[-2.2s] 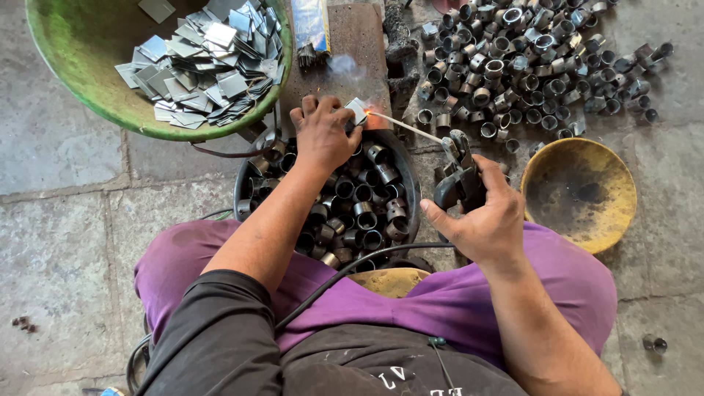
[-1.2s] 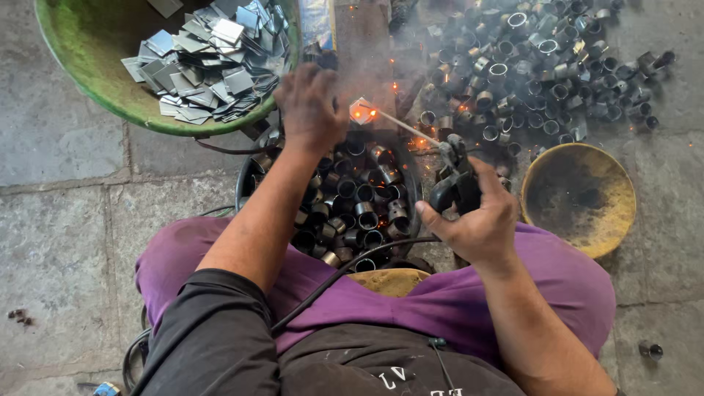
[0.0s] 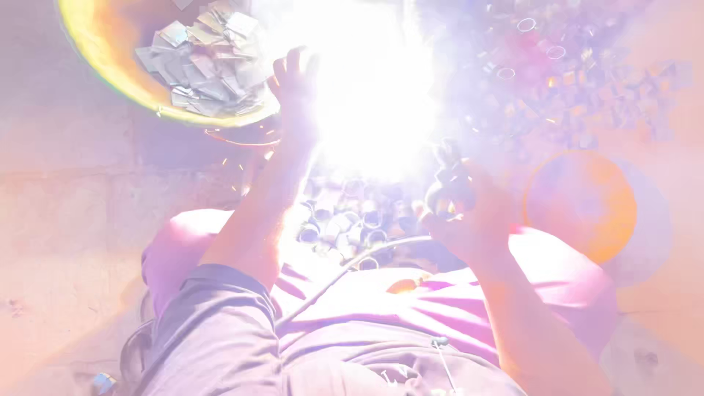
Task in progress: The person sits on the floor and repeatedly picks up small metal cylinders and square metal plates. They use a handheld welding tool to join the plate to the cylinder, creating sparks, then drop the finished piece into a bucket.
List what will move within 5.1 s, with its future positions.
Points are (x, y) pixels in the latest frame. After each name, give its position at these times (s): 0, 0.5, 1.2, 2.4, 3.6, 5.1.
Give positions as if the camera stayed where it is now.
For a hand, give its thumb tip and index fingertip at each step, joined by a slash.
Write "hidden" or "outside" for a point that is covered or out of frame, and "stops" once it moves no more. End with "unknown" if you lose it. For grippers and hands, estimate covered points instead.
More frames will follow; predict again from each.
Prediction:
black welding electrode holder with rod: (451, 183) (529, 176) (551, 177) (530, 165) (536, 170) (507, 164)
metal cylinder topped with square plate: (371, 113) (372, 114) (418, 139) hidden hidden hidden
small metal cylinder: hidden hidden hidden (375, 155) (363, 116) (363, 116)
left hand: (324, 84)/(327, 54) (370, 130)/(376, 82) (412, 163)/(416, 125) (369, 162)/(372, 149) (254, 88)/(246, 70) (358, 126)/(348, 92)
right hand: (421, 204)/(441, 186) (513, 173)/(533, 156) (552, 166)/(559, 149) (526, 150)/(531, 143) (530, 160)/(538, 147) (469, 176)/(501, 163)

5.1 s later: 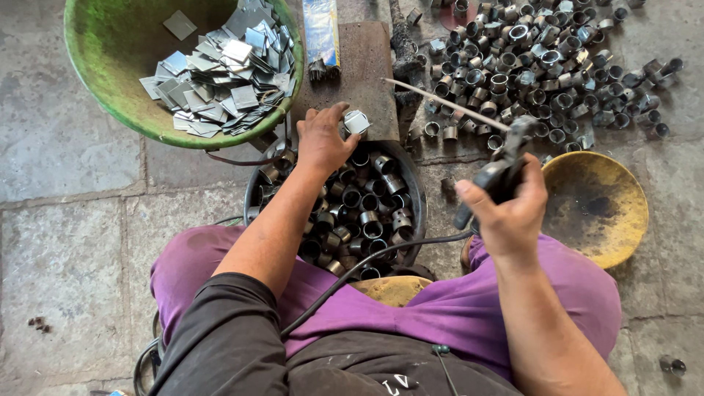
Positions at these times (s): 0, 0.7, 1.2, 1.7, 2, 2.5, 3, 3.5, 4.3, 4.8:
black welding electrode holder with rod: (500, 171) (461, 183) (456, 184) (454, 184) (454, 184) (453, 185) (455, 184) (462, 181) (433, 186) (432, 187)
left hand: (357, 138)/(345, 105) (357, 137)/(347, 114) (358, 136)/(350, 126) (359, 141)/(351, 127) (359, 140)/(350, 126) (361, 141)/(352, 128) (352, 140)/(345, 121) (356, 129)/(351, 112) (332, 88)/(325, 73) (331, 87)/(322, 67)
right hand: (462, 184)/(495, 170) (426, 208)/(463, 171) (420, 209)/(455, 172) (419, 211)/(453, 172) (419, 211)/(454, 171) (419, 210)/(455, 171) (422, 210)/(453, 174) (424, 203)/(461, 167) (403, 214)/(435, 174) (400, 212)/(429, 172)

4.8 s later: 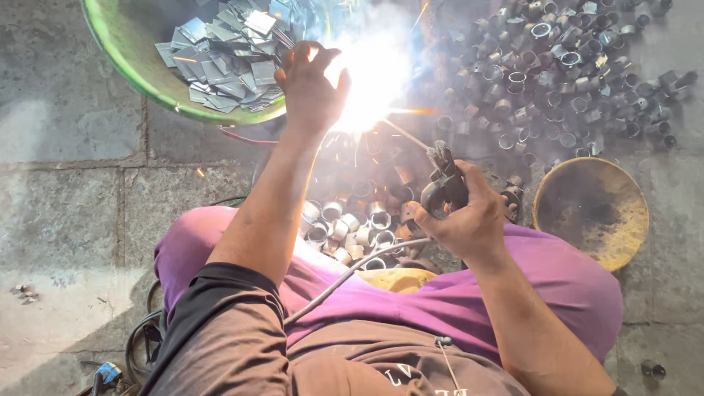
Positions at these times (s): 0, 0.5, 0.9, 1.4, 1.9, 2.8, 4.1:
black welding electrode holder with rod: (445, 181) (528, 171) (537, 182) (580, 181) (547, 170) (550, 176) (544, 177)
small metal cylinder: (373, 117) (373, 117) (378, 127) (488, 62) hidden hidden hidden
square metal plate: (375, 109) (375, 109) (378, 122) (484, 58) hidden hidden hidden
left hand: (345, 72)/(337, 51) (364, 129)/(376, 76) (372, 138)/(386, 95) (407, 138)/(408, 90) (314, 216)/(318, 210) (352, 103)/(356, 95) (265, 51)/(251, 52)
right hand: (411, 205)/(444, 167) (506, 163)/(529, 156) (522, 173)/(542, 160) (586, 166)/(590, 156) (545, 159)/(553, 147) (548, 165)/(557, 153) (536, 168)/(548, 155)

